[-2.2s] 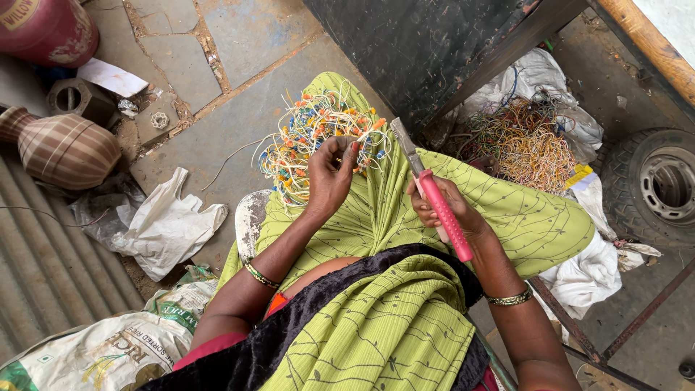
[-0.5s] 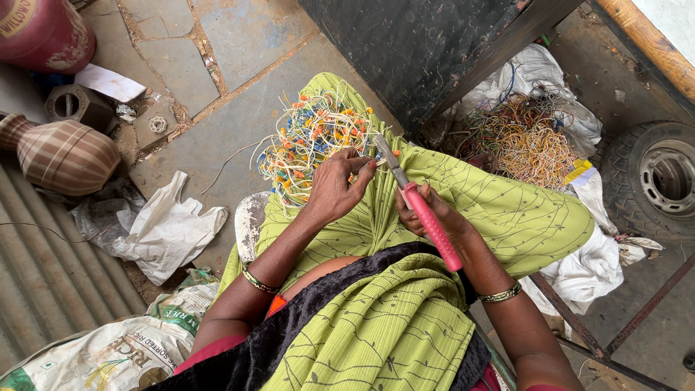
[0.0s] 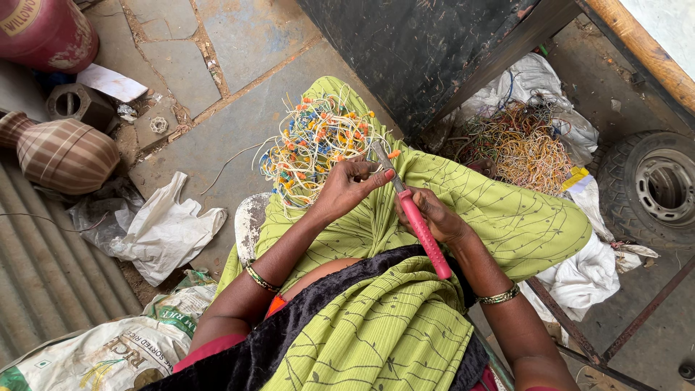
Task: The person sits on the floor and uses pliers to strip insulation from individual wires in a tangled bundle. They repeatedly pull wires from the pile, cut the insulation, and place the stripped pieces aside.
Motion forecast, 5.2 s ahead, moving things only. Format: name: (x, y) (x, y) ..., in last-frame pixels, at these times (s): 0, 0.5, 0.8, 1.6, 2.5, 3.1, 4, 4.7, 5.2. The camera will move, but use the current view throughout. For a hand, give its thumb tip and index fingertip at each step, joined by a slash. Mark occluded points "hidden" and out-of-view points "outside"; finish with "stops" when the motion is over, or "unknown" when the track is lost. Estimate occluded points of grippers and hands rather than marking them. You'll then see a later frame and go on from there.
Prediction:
pink-handled pliers: (409, 206) (398, 195) (400, 194) (409, 200) (453, 235) (455, 232) (445, 239) stops
short white wire with orange tip: (379, 164) (369, 161) (370, 161) (377, 164) (415, 201) hidden hidden hidden hidden
left hand: (391, 177)/(374, 182) (378, 172)/(367, 178) (380, 173)/(359, 181) (380, 168)/(365, 182) (411, 209)/(412, 202) (382, 168)/(375, 175) (362, 163)/(354, 164) (359, 162)/(353, 159) (353, 161)/(347, 161)
right hand: (421, 195)/(403, 211) (391, 226)/(400, 178) (391, 222)/(397, 184) (408, 227)/(401, 214) (480, 235)/(438, 235) (474, 243)/(434, 237) (465, 244)/(437, 236) (472, 239)/(433, 246) (459, 246)/(430, 247)

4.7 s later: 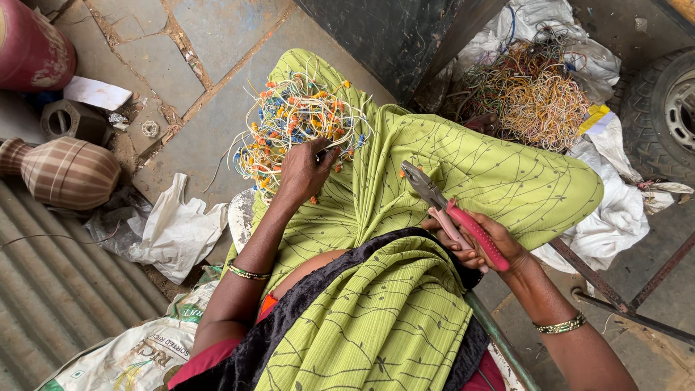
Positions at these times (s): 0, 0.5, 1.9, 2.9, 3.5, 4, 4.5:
pink-handled pliers: (446, 213) (446, 214) (500, 183) (453, 188) stops
tangled bundle of white wires with orange and blue bits: (293, 131) (293, 132) (289, 135) (286, 139) stops
left hand: (337, 150)/(332, 147) (331, 149)/(328, 150) (327, 166)/(325, 165) (334, 158)/(333, 160) (323, 131)/(311, 144) (329, 129)/(321, 128) (330, 124)/(321, 127)
right hand: (466, 213)/(428, 224) (455, 221)/(427, 225) (564, 197)/(450, 180) (498, 189)/(424, 188) stops

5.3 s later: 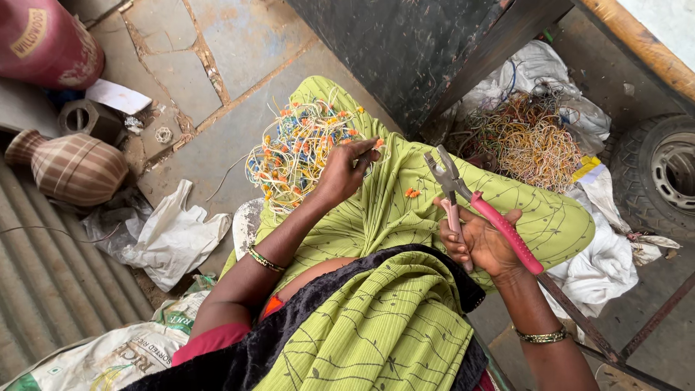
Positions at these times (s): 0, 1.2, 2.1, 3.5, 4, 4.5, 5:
pink-handled pliers: (468, 203) (452, 204) (434, 207) (401, 206) (404, 199) (430, 188) (428, 187)
short white wire with orange tip: (371, 147) (380, 150) (387, 160) (389, 166) (387, 171) (394, 153) (393, 153)
left hand: (370, 155)/(377, 140) (379, 155)/(378, 152) (369, 168)/(379, 162) (377, 178)/(383, 172) (370, 176)/(370, 177) (397, 173)/(389, 150) (393, 160)/(388, 165)
right hand: (525, 212)/(436, 202) (514, 213)/(425, 202) (480, 213)/(412, 204) (433, 222)/(407, 192) (398, 238)/(416, 193) (436, 203)/(421, 186) (434, 198)/(423, 173)

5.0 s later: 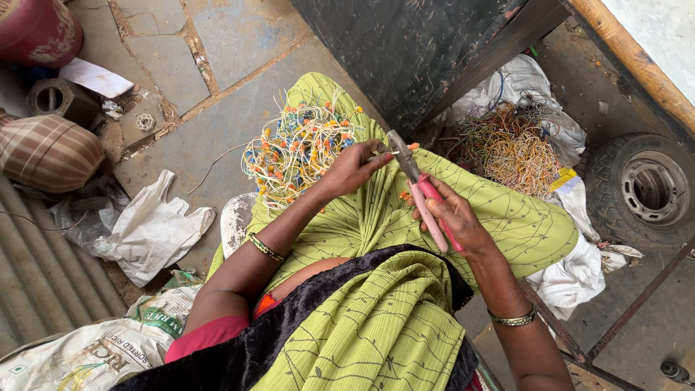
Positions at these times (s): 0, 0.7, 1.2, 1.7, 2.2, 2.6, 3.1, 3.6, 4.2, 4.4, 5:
pink-handled pliers: (422, 189) (420, 195) (415, 197) (444, 194) (432, 203) (422, 203) (425, 201) (436, 187) (428, 192) (427, 190) (429, 183)
short white wire with orange tip: (389, 154) (388, 159) (389, 161) (385, 158) (373, 128) (374, 133) (375, 135) (381, 141) (375, 129) (381, 139) (390, 153)
left hand: (389, 162)/(382, 166) (385, 162)/(386, 158) (384, 164)/(383, 159) (381, 162)/(381, 162) (362, 129)/(369, 137) (363, 132)/(371, 138) (364, 132)/(371, 141) (368, 138)/(372, 147) (364, 131)/(372, 137) (368, 136)/(376, 142) (377, 156)/(380, 165)
right hand: (429, 200)/(418, 175) (429, 210)/(418, 186) (422, 206)/(403, 197) (452, 196)/(417, 192) (464, 207)/(409, 206) (454, 194)/(400, 205) (436, 196)/(397, 210) (443, 190)/(395, 209) (424, 197)/(390, 220) (423, 196)/(389, 219) (426, 188)/(392, 211)

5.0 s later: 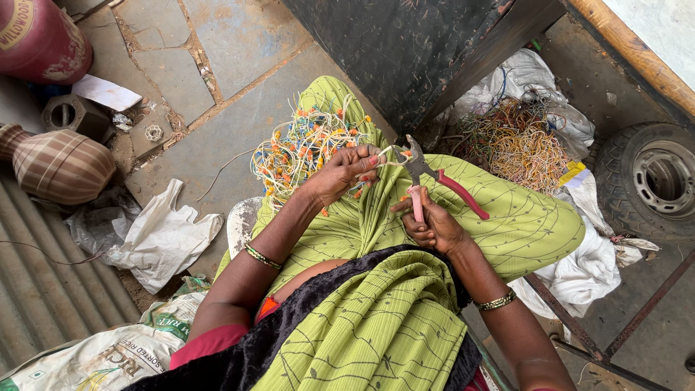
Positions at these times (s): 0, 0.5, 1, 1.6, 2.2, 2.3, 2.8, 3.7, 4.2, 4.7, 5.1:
pink-handled pliers: (430, 182) (428, 188) (424, 191) (397, 207) (397, 207) (400, 206) (419, 204) (419, 207) (419, 212) (420, 198) (419, 199)
short white wire with orange tip: (389, 153) (393, 172) (392, 170) (382, 168) (378, 171) (379, 172) (386, 169) (387, 171) (389, 177) (380, 173) (379, 163)
left hand: (376, 157)/(379, 166) (375, 178)/(384, 175) (387, 181)/(374, 175) (393, 177)/(376, 186) (392, 177)/(375, 185) (393, 178)/(374, 185) (382, 163)/(362, 183) (383, 164)/(355, 181) (384, 169)/(374, 181) (387, 184)/(376, 181) (380, 169)/(371, 171)
right hand: (427, 188)/(393, 211) (419, 192)/(393, 207) (409, 195)/(391, 203) (410, 198)/(399, 187) (389, 250)/(409, 188) (397, 247)/(407, 188) (437, 234)/(403, 205) (436, 202)/(400, 203) (439, 211)/(403, 206) (439, 216)/(403, 197) (439, 215)/(402, 198)

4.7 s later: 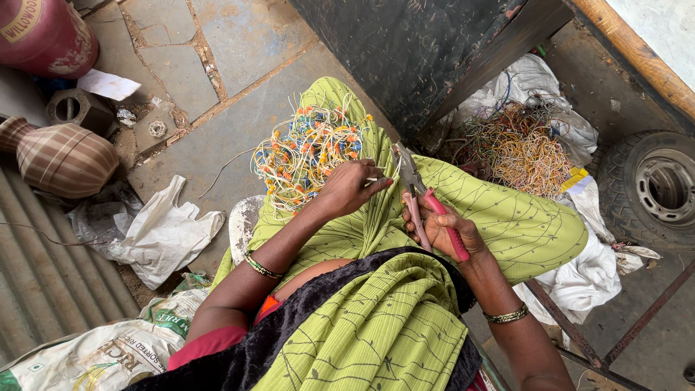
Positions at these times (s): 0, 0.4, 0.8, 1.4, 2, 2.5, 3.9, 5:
pink-handled pliers: (424, 200) (423, 200) (421, 204) (423, 211) (420, 210) (415, 210) (428, 215) (449, 224)
short white wire with orange tip: (384, 174) (384, 163) (385, 163) (388, 170) (390, 176) (385, 175) (405, 178) hidden
left hand: (391, 185)/(380, 181) (385, 169)/(376, 171) (380, 168)/(368, 178) (381, 174)/(365, 181) (383, 189)/(370, 197) (381, 192)/(378, 200) (396, 180)/(393, 194) (347, 175)/(331, 181)
right hand: (443, 218)/(406, 198) (443, 217)/(405, 199) (448, 214)/(401, 203) (449, 205)/(404, 206) (450, 206)/(404, 203) (432, 225)/(401, 206) (437, 238)/(412, 236) (479, 213)/(423, 233)

